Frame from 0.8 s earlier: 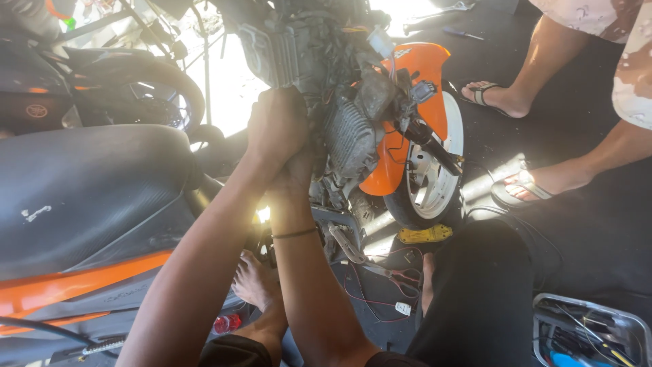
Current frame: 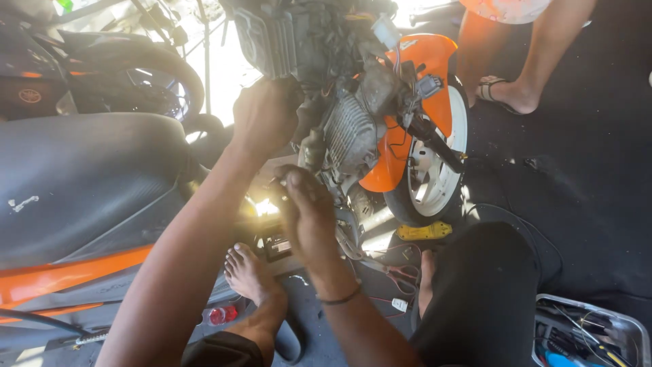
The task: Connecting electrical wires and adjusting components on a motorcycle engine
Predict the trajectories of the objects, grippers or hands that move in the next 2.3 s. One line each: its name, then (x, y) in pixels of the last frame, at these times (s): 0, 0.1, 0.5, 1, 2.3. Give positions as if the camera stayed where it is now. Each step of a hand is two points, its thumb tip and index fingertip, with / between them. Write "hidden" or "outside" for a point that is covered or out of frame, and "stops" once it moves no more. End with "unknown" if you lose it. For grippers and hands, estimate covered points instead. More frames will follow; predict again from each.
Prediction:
left hand: (288, 98)/(290, 103) (285, 98)/(288, 106) (286, 103)/(290, 107) (300, 101)/(288, 104) (304, 105)/(295, 116)
right hand: (302, 169)/(294, 168) (310, 157)/(306, 156) (327, 90)/(333, 89) (317, 94)/(325, 86) (325, 92)/(333, 89)

